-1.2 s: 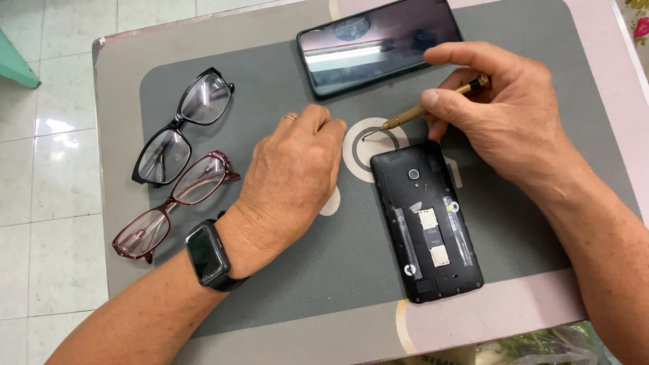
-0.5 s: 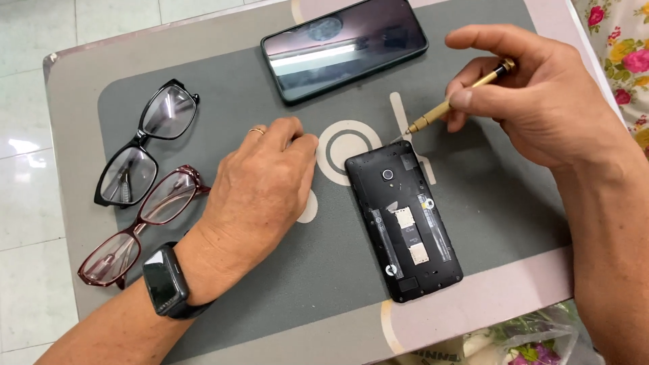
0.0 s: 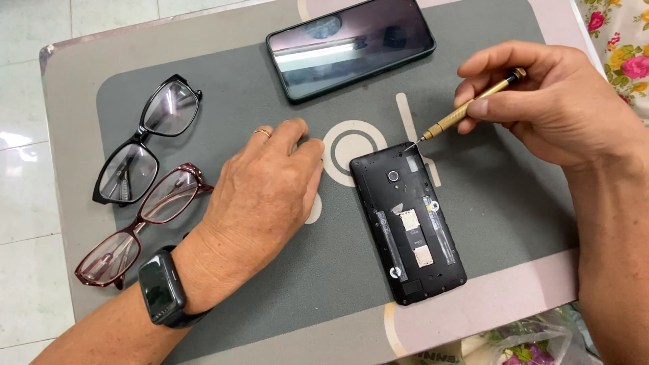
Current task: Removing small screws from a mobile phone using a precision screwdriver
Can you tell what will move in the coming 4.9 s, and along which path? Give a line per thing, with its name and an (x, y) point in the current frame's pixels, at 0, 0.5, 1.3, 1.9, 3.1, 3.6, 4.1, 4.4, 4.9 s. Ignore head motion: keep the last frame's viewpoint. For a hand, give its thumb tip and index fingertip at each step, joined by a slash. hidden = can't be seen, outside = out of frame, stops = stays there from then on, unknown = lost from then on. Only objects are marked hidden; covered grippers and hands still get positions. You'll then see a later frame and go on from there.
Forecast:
gold precision screwdriver: (464, 111) (469, 113) (464, 115) (470, 117) (429, 133) (424, 133) (420, 137) stops
left hand: (312, 159)/(303, 163) (313, 158)/(304, 165) (313, 159)/(305, 163) (313, 159)/(305, 164) (339, 203)/(357, 196) (341, 203)/(359, 192) (339, 201)/(356, 195) (338, 201)/(354, 198) (339, 202)/(350, 200)
right hand: (474, 112)/(463, 76) (475, 104)/(464, 69) (464, 109)/(457, 73) (471, 118)/(451, 83) (426, 120)/(390, 100) (416, 117)/(378, 102) (420, 124)/(375, 95) (411, 122)/(386, 83) (427, 127)/(370, 87)

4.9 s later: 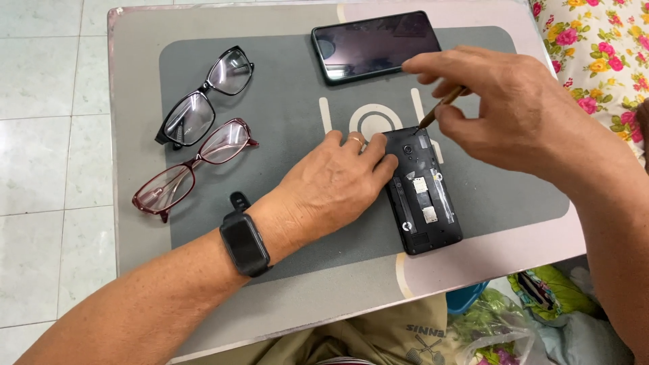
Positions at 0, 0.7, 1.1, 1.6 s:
right hand: (448, 103)/(409, 68) (452, 107)/(407, 84) (431, 102)/(417, 71) (443, 98)/(421, 69)

